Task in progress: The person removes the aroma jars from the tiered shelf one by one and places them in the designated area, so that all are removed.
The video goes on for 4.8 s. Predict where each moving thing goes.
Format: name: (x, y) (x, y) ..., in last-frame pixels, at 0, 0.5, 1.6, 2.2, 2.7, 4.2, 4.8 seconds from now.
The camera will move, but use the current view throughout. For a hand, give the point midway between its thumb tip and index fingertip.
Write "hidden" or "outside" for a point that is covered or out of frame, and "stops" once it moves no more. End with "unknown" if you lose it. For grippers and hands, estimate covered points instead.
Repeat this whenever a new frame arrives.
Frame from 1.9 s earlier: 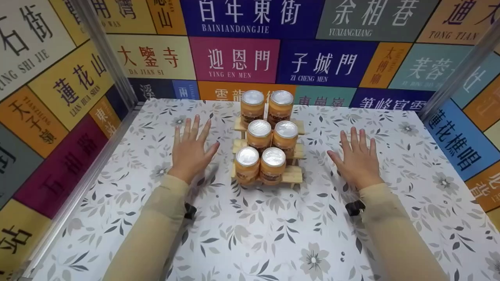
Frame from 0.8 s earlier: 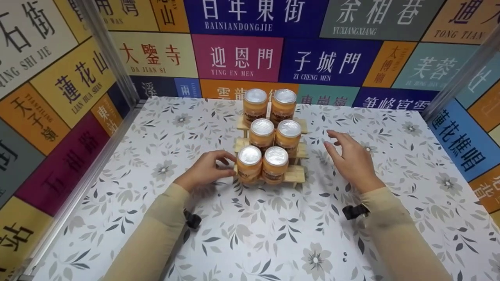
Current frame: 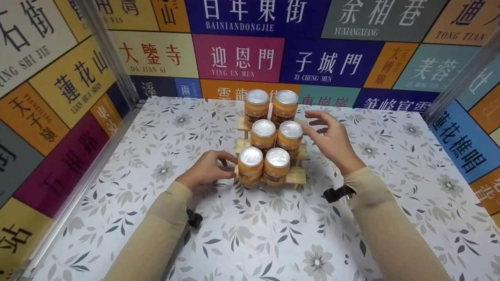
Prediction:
orange jar with silver lid: (285, 105) (285, 105) (300, 106) (327, 115) (324, 132) (324, 143) (324, 144)
right hand: (308, 115) (298, 100) (307, 98) (334, 102) (332, 121) (329, 126) (316, 115)

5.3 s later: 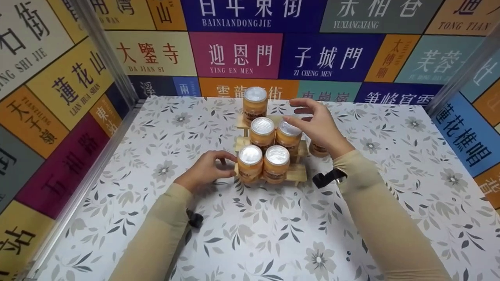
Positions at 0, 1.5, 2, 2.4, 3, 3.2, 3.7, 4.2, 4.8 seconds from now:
orange jar with silver lid: (255, 103) (256, 102) (268, 102) (292, 100) (317, 112) (326, 114) (347, 122) (356, 128) (350, 142)
right hand: (291, 106) (262, 96) (276, 94) (299, 91) (327, 100) (335, 103) (358, 109) (366, 116) (360, 132)

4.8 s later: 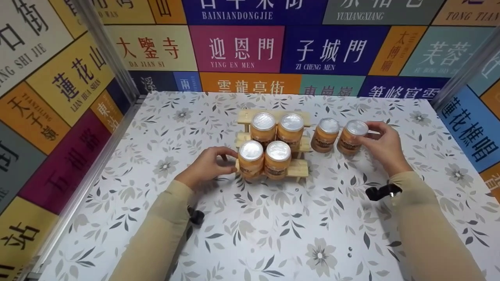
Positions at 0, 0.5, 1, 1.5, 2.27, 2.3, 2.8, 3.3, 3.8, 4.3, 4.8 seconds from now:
orange jar with silver lid: (291, 130) (291, 130) (291, 130) (291, 130) (290, 129) (290, 129) (291, 129) (297, 130) (318, 131) (342, 126) (376, 121)
right hand: (363, 126) (363, 126) (352, 115) (325, 118) (300, 122) (300, 121) (296, 120) (303, 122) (325, 120) (351, 113) (385, 107)

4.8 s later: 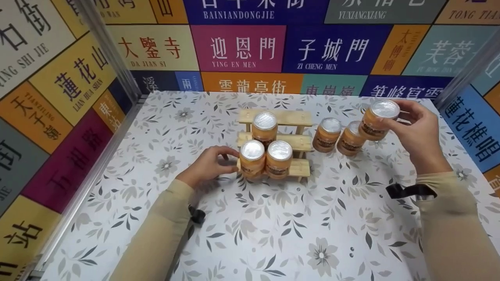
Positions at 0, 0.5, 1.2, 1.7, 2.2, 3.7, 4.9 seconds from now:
orange jar with silver lid: (378, 120) (390, 126) (383, 139) stops
right hand: (387, 106) (400, 111) (391, 127) (388, 129) (391, 126) (337, 129) (281, 120)

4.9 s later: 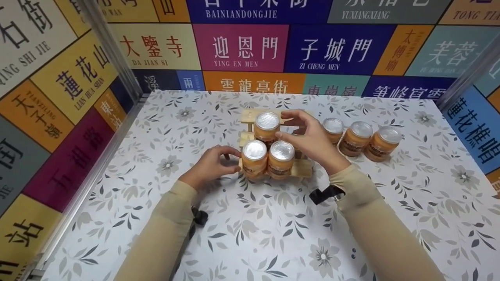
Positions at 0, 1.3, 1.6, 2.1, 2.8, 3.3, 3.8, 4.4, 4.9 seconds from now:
orange jar with silver lid: (266, 128) (278, 123) (285, 121) (307, 127) (331, 140) (333, 152) (330, 157) (329, 157) (334, 155)
right hand: (284, 120) (283, 113) (293, 111) (314, 115) (339, 130) (342, 141) (339, 146) (338, 142) (324, 141)

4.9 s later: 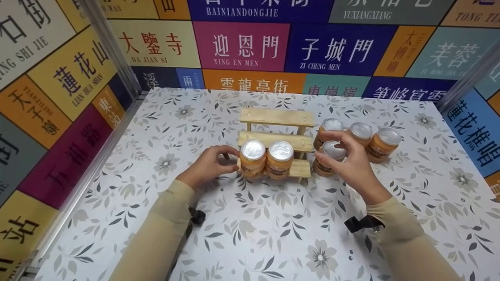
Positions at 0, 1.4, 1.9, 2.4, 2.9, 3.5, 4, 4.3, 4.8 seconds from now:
orange jar with silver lid: (280, 160) (279, 159) (282, 161) (295, 161) (312, 159) (338, 151) (362, 148) (366, 151) (363, 154)
right hand: (324, 141) (285, 151) (288, 151) (302, 151) (319, 148) (347, 140) (369, 135) (374, 137) (372, 143)

